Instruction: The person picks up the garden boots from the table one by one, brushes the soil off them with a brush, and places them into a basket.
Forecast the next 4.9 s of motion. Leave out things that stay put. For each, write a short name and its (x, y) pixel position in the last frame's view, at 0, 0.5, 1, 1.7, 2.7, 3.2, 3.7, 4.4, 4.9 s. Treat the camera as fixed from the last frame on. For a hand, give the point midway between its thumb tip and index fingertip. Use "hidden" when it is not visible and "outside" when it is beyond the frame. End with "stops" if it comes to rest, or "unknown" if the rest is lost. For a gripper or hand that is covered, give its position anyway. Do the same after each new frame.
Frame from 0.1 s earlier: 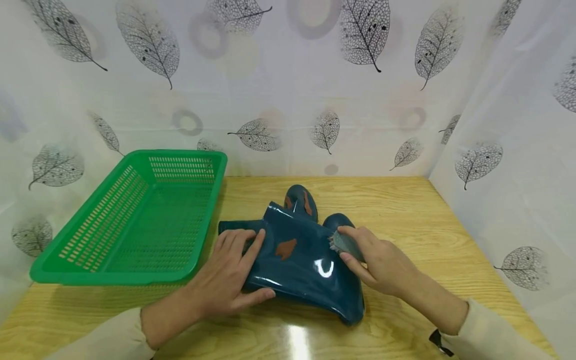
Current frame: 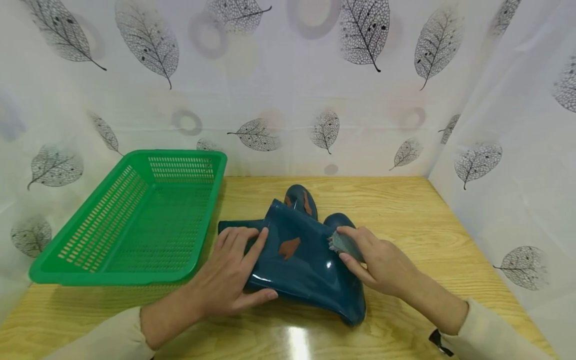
small blue-grey scrub brush: (347, 245) (337, 248) (313, 250) (311, 248) (316, 242) (318, 247) (323, 248) (324, 243) (340, 241)
jagged brown soil clump: (289, 247) (295, 244) (295, 246) hidden (295, 244) (297, 243) (301, 243) (303, 239) (314, 242)
left hand: (272, 261) (280, 258) (288, 255) stops
right hand: (340, 243) (331, 248) (311, 258) (308, 256) (313, 252) (314, 255) (318, 258) (320, 253) (336, 249)

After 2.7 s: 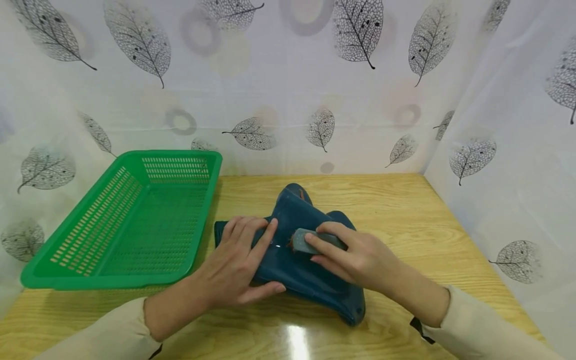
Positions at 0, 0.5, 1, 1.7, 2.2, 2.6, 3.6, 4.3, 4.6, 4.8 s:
small blue-grey scrub brush: (312, 241) (314, 246) (319, 247) (321, 241) (336, 239) (340, 234) (353, 267) (391, 241) (388, 244) (384, 244)
jagged brown soil clump: (291, 243) (293, 243) (297, 242) (299, 238) (310, 240) (325, 255) hidden (370, 241) (365, 244) (360, 246)
right hand: (309, 251) (310, 254) (314, 257) (316, 251) (332, 248) (337, 243) (352, 276) (391, 251) (387, 252) (383, 252)

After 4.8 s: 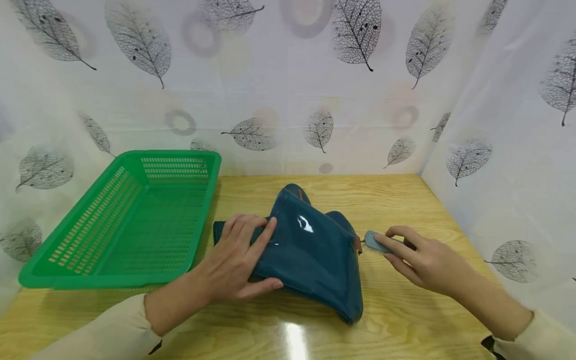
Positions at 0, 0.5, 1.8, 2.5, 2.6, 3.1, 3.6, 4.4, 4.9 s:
dark teal rubber boot: (310, 260) (309, 260) (310, 260) (310, 262) (310, 262) (311, 259) (310, 260) (304, 289) (296, 301)
small blue-grey scrub brush: (383, 243) (382, 248) (390, 245) (376, 238) (375, 238) (378, 237) (382, 234) (386, 237) (368, 252)
jagged brown soil clump: (358, 245) (362, 254) (407, 303) stops
left hand: (279, 251) (278, 252) (280, 252) (275, 222) (273, 221) (278, 216) (295, 213) (303, 234) (272, 285)
right hand: (381, 251) (379, 254) (388, 251) (375, 244) (375, 244) (377, 243) (381, 239) (385, 242) (365, 258)

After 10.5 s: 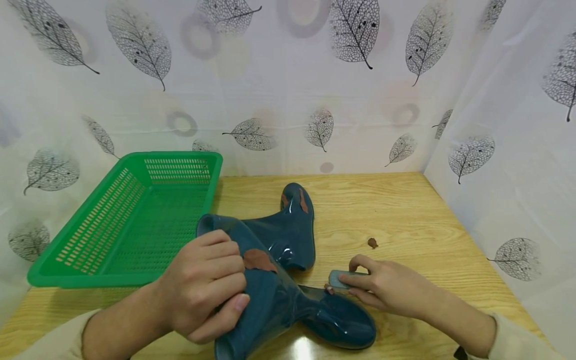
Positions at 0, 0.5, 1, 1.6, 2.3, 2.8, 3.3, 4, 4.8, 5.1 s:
small blue-grey scrub brush: (347, 280) (340, 277) (347, 280) (337, 260) (271, 256) (277, 250) (270, 248) (299, 260) (297, 245) (303, 261)
left hand: (235, 299) (234, 299) (234, 299) (234, 299) (230, 288) stops
right hand: (343, 288) (338, 286) (344, 289) (335, 269) (272, 265) (275, 263) (267, 261) (296, 270) (296, 256) (302, 271)

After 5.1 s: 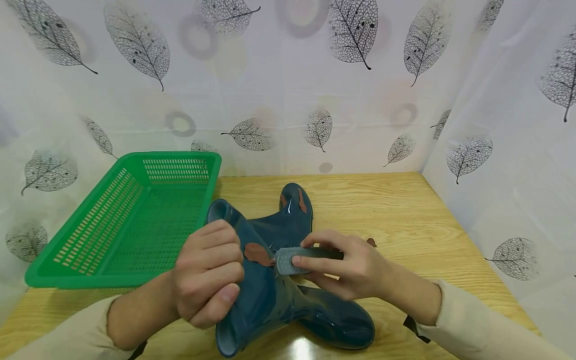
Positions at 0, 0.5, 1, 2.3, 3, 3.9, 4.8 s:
small blue-grey scrub brush: (301, 261) (295, 249) (297, 242) (295, 251) (287, 247) (289, 252) (281, 242)
right hand: (301, 271) (293, 262) (295, 255) (294, 261) (285, 259) (289, 264) (281, 256)

